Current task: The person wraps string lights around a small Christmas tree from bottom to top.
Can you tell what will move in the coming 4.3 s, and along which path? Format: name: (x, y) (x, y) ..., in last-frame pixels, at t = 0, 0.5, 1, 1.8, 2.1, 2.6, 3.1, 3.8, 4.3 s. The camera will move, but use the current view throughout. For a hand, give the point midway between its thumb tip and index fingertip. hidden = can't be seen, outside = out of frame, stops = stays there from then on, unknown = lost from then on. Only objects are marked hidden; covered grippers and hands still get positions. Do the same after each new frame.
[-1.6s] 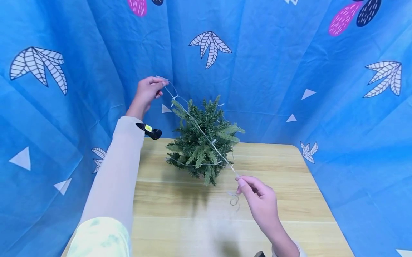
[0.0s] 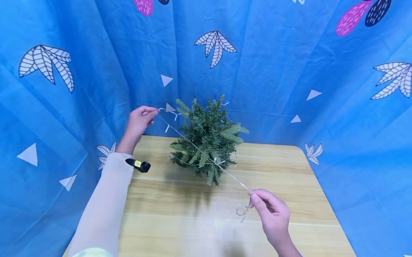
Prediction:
white string lights: (200, 150) (202, 157) (208, 159) (219, 162) (220, 163) (228, 168) (220, 164) stops
left hand: (154, 110) (158, 127) (165, 134) (167, 139) (181, 146) (227, 169) (237, 173) (242, 176) (243, 173)
right hand: (250, 197) (266, 196) (280, 194) (312, 192) (315, 192) (311, 194) (318, 196) (322, 195) (294, 183)

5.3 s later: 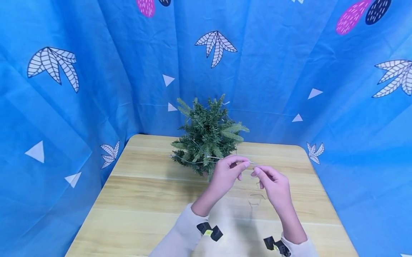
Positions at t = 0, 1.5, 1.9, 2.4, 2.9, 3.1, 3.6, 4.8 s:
white string lights: (218, 158) (222, 149) (224, 148) (222, 148) (222, 149) (221, 150) (219, 149) (230, 150)
left hand: (249, 163) (258, 143) (264, 140) (260, 133) (260, 131) (264, 134) (258, 125) (253, 127)
right hand: (253, 170) (266, 161) (265, 152) (265, 150) (271, 148) (270, 144) (261, 144) (254, 133)

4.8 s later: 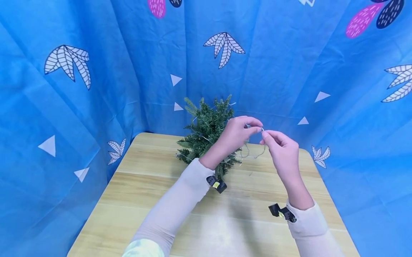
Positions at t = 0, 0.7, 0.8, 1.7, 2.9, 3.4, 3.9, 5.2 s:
white string lights: (236, 150) (235, 146) (235, 146) (236, 138) (236, 136) (233, 128) (234, 124) (227, 125)
left hand: (260, 127) (252, 117) (252, 118) (246, 108) (249, 103) (241, 87) (234, 75) (202, 93)
right hand: (260, 134) (257, 132) (256, 129) (250, 129) (250, 120) (248, 123) (241, 123) (240, 129)

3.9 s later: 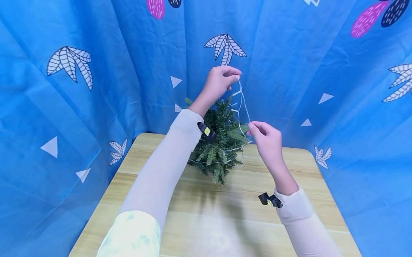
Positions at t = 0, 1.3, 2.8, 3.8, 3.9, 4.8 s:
white string lights: (239, 124) (232, 126) (225, 137) (227, 131) stops
left hand: (238, 75) (205, 93) (197, 120) (212, 129) stops
right hand: (246, 123) (245, 130) (239, 148) (243, 136) (243, 136) (255, 136)

